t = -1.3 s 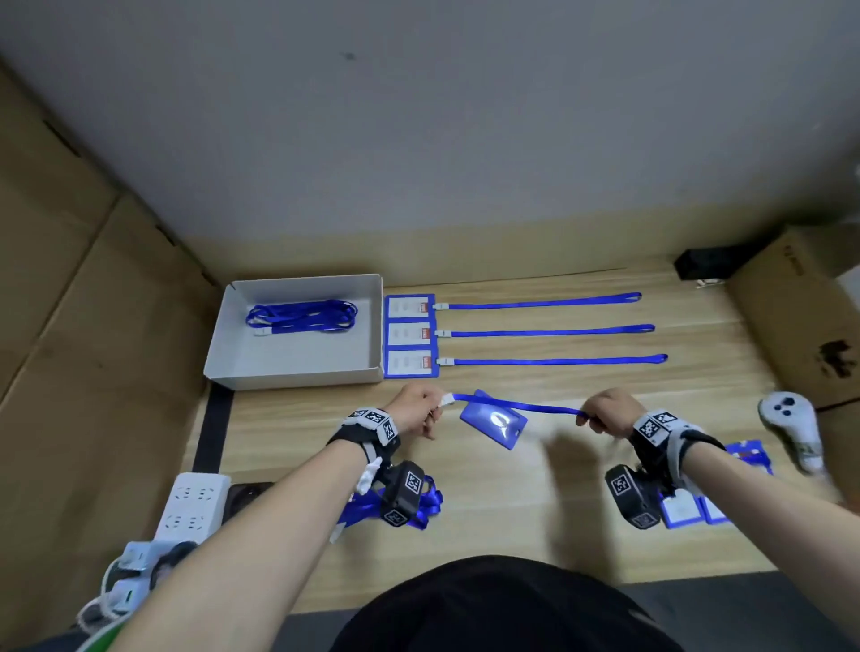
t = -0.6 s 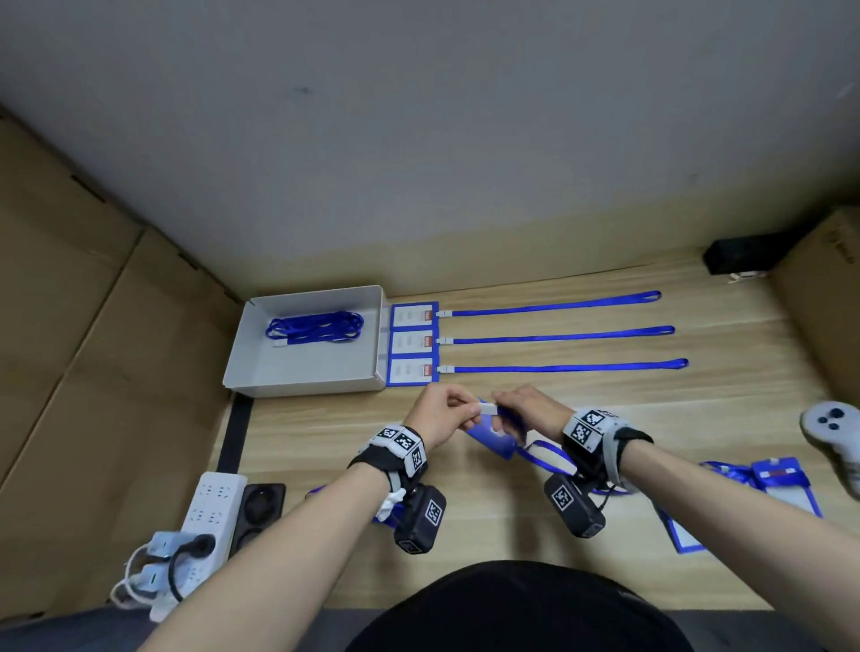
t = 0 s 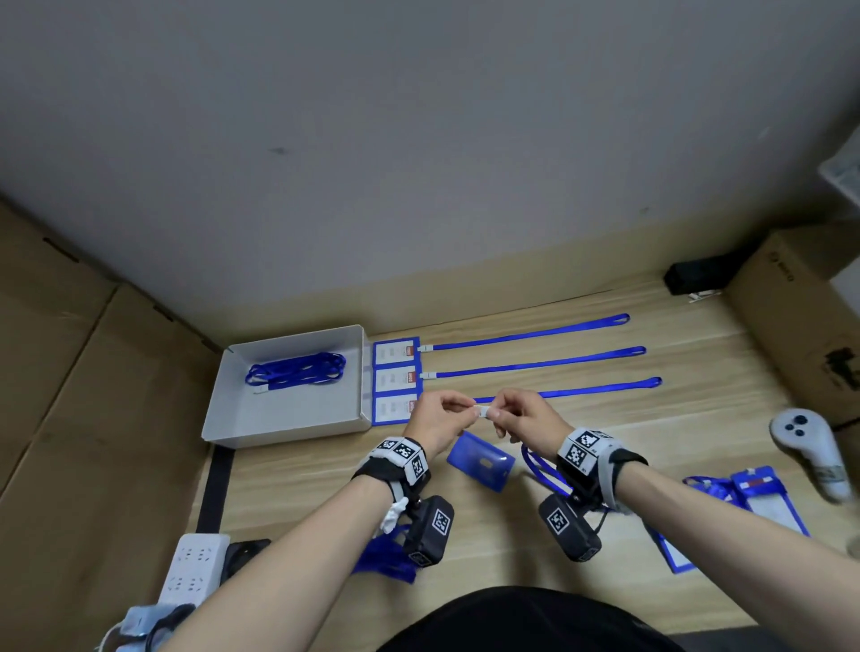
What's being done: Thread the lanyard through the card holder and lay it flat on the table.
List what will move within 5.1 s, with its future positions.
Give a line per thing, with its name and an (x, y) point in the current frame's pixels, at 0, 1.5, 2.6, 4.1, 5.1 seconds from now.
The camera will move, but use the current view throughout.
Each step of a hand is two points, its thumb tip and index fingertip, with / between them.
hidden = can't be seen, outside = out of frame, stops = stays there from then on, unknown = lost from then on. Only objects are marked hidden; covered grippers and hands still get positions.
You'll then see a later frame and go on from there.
plain blue card holder: (481, 460) (485, 476) (475, 487) (422, 466) (396, 437)
blue lanyard with white clip: (540, 470) (540, 489) (534, 495) (487, 488) (475, 434)
left hand: (480, 408)/(477, 407) (479, 481)/(490, 451) (485, 466)/(481, 466) (418, 457)/(414, 443) (411, 479)/(411, 442)
right hand: (490, 412)/(494, 420) (534, 467)/(525, 469) (508, 479)/(504, 484) (448, 460)/(442, 465) (487, 436)/(488, 448)

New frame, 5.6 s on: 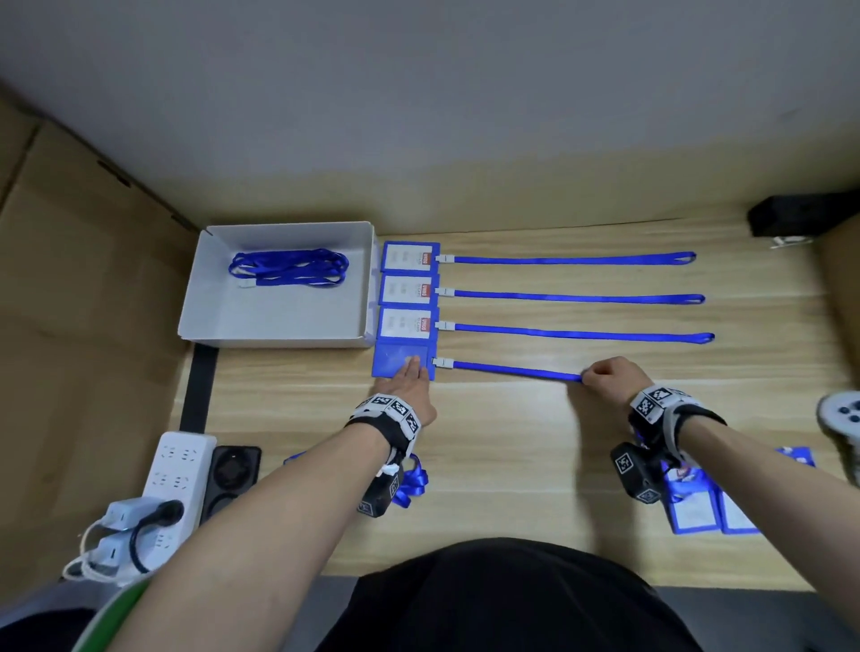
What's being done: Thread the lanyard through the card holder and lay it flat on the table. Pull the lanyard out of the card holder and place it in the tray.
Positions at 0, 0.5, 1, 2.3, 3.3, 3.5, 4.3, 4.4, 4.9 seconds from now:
blue lanyard with white clip: (551, 375) (616, 368) (671, 358) (744, 381) (705, 523) stops
blue card holder with white card: (692, 505) (692, 505) (692, 505) (692, 505) (692, 505) (667, 484) (501, 406) (502, 390) (503, 383)
blue lanyard with white clip: (688, 481) (688, 481) (688, 481) (688, 481) (688, 481) (672, 473) (512, 396) (512, 379) (515, 372)
left hand: (419, 405)/(419, 365) (431, 391)/(424, 377) (530, 417)/(535, 372) (540, 421)/(544, 384) (670, 471)/(656, 462) (649, 461)/(645, 460) (495, 366)/(495, 365) (485, 369)/(485, 363) (469, 351)/(476, 368)
right hand: (583, 378)/(582, 388) (601, 373)/(606, 385) (606, 363)/(612, 380) (691, 369)/(694, 371) (719, 444)/(709, 439) (684, 438)/(679, 434) (507, 377)/(515, 384) (509, 362)/(514, 371) (518, 353)/(519, 363)

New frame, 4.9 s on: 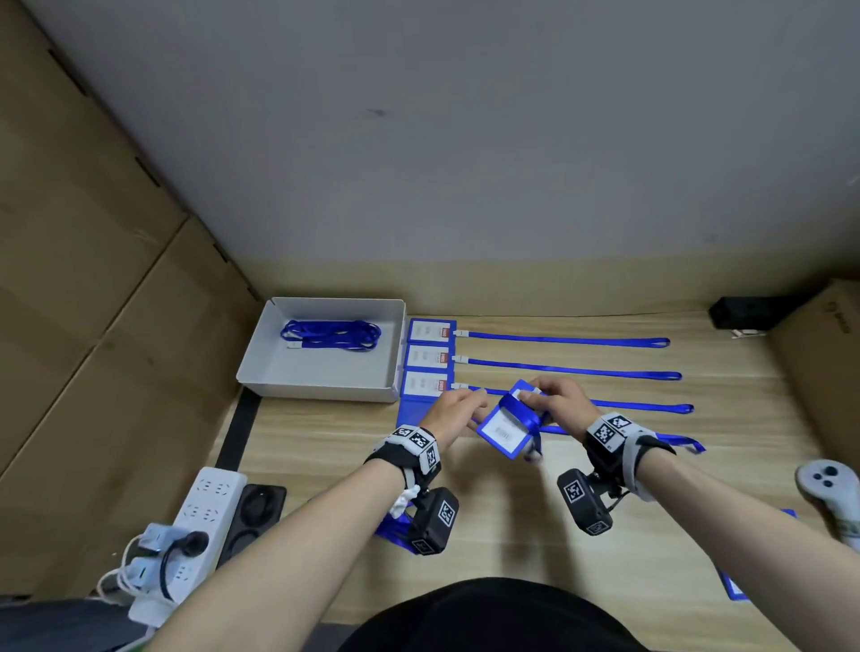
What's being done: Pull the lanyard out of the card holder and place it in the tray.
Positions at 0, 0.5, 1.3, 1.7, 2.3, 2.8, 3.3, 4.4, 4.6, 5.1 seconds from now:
blue card holder with white card: (511, 421) (493, 429) (472, 466) (467, 521) (456, 506) (466, 505) (474, 506) (466, 493) (457, 478) (457, 478)
blue lanyard with white clip: (520, 410) (499, 423) (524, 449) (565, 481) (583, 472) (584, 468) (587, 459) (583, 449) (586, 478) (557, 458)
left hand: (483, 392)/(488, 409) (481, 413)/(480, 417) (460, 449)/(460, 451) (464, 501)/(465, 506) (450, 486)/(453, 492) (474, 491)/(461, 500) (515, 485)/(508, 490) (481, 467)/(492, 466) (507, 455)/(509, 463) (486, 424)/(484, 432)
right hand: (523, 397)/(524, 403) (510, 414)/(506, 423) (546, 448)/(545, 458) (593, 482)/(591, 464) (511, 523)/(494, 514) (524, 507)/(531, 527) (526, 485)/(533, 501) (534, 472)/(539, 484) (538, 468)/(539, 480) (535, 437)/(539, 457)

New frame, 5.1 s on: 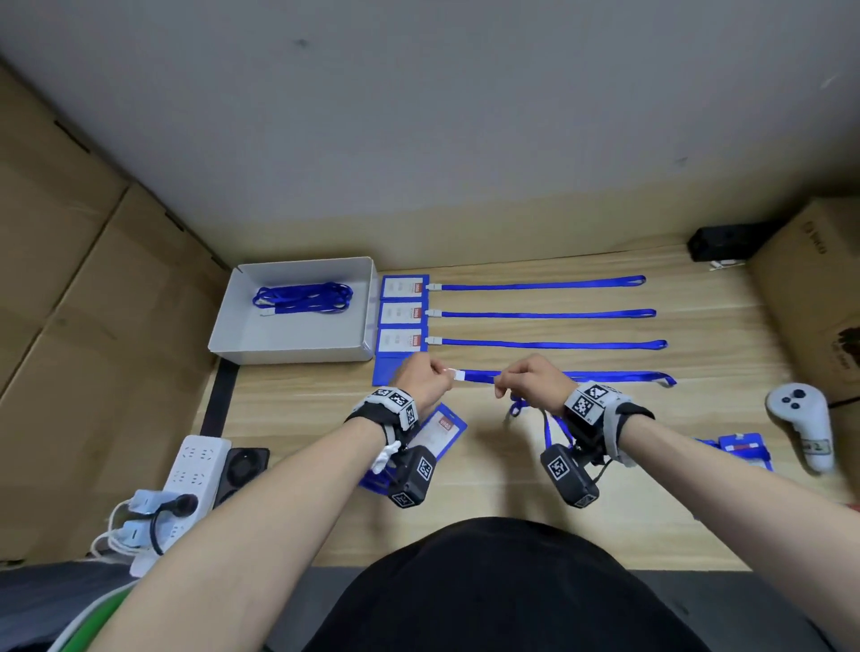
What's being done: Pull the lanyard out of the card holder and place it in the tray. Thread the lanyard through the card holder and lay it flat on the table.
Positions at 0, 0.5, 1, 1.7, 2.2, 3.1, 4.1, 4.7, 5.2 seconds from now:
blue lanyard with white clip: (517, 401) (442, 390) (515, 452) (515, 456) (504, 445) (346, 324) (298, 312) stops
left hand: (452, 373)/(449, 382) (371, 381)/(374, 388) (470, 448)/(468, 462) (479, 470)/(476, 442) (461, 441)/(460, 439) (280, 327)/(276, 324) (305, 346)/(312, 344) (287, 485)/(272, 493) (301, 472)/(300, 483)
right hand: (498, 382)/(502, 401) (439, 359)/(451, 372) (555, 444)/(555, 456) (563, 449)/(564, 460) (545, 439)/(547, 447) (357, 294)/(362, 304) (358, 379)/(342, 382) (318, 498)/(313, 496) (325, 482)/(331, 482)

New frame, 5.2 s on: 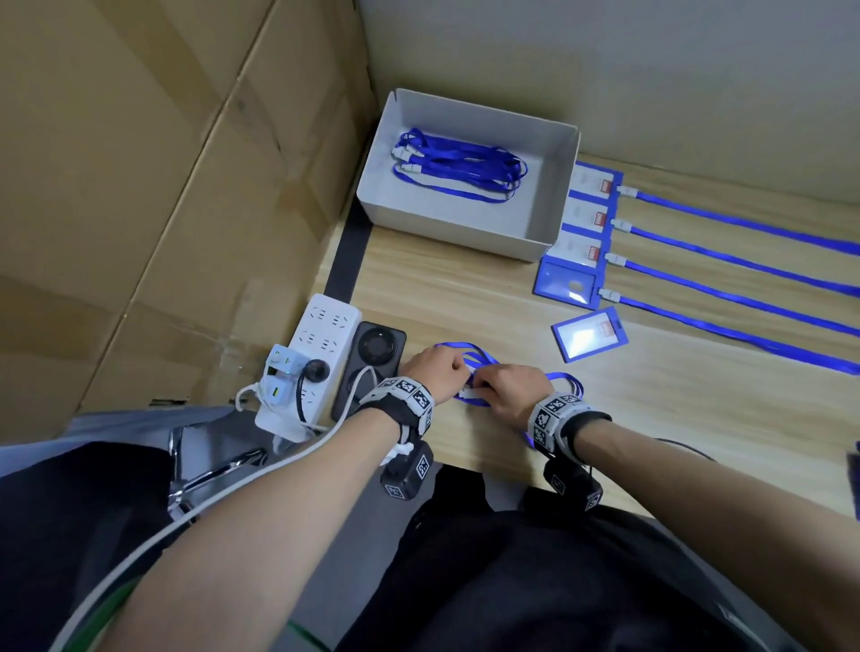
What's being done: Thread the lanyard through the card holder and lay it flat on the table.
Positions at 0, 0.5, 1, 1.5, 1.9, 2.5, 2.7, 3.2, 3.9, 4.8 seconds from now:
blue card holder with white card: (589, 335) (589, 335) (589, 335) (589, 335) (589, 335) hidden hidden hidden (603, 333) (633, 386)
blue lanyard with white clip: (474, 378) (543, 391) (601, 341) (698, 367) (773, 428) (773, 431) (776, 425) (746, 420) (711, 415) (708, 422)
left hand: (455, 370)/(452, 382) (521, 345)/(518, 360) (530, 314)/(526, 325) (573, 336)/(572, 348) (695, 376)/(698, 375) (728, 353)/(728, 346) (716, 345)/(715, 339) (710, 343)/(698, 345) (608, 349)/(594, 315) (648, 372)/(651, 371)
right hand: (477, 387)/(478, 388) (537, 361)/(538, 368) (635, 351)/(656, 382) (804, 384)/(823, 421) (795, 400)/(778, 392) (738, 372)/(744, 381) (729, 357)/(721, 368) (722, 346)/(719, 361) (683, 365)/(674, 372) (674, 377)/(671, 383)

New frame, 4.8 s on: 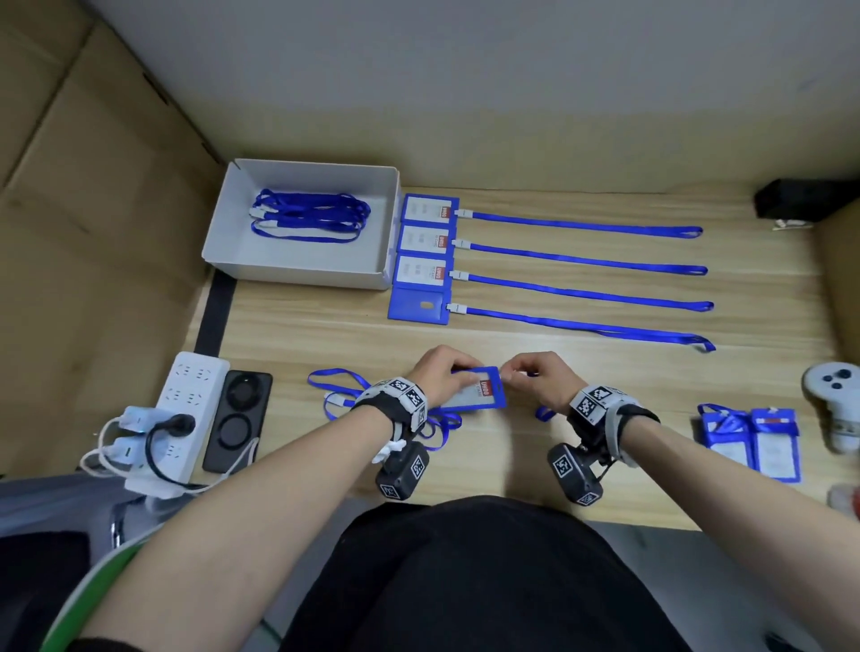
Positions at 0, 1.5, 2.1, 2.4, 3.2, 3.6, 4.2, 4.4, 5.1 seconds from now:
blue card holder with white card: (473, 390) (438, 391) (432, 362) (412, 342) (419, 335) stops
blue lanyard with white clip: (544, 411) (534, 425) (515, 406) (515, 389) (516, 348) (540, 352) (547, 353) (557, 356) (585, 360)
left hand: (477, 375)/(483, 373) (446, 372)/(454, 368) (419, 354)/(427, 332) (409, 376)/(421, 346) (415, 371)/(433, 340) (429, 364)/(431, 349) (521, 386)/(532, 347) (520, 398)/(531, 349) (525, 391)/(532, 348)
right hand: (504, 375)/(502, 381) (486, 398)/(472, 390) (471, 361)/(464, 363) (445, 344)/(442, 354) (532, 349)/(534, 360) (560, 354)/(566, 363) (559, 356)/(569, 362) (580, 364)/(580, 371) (701, 377)/(697, 381)

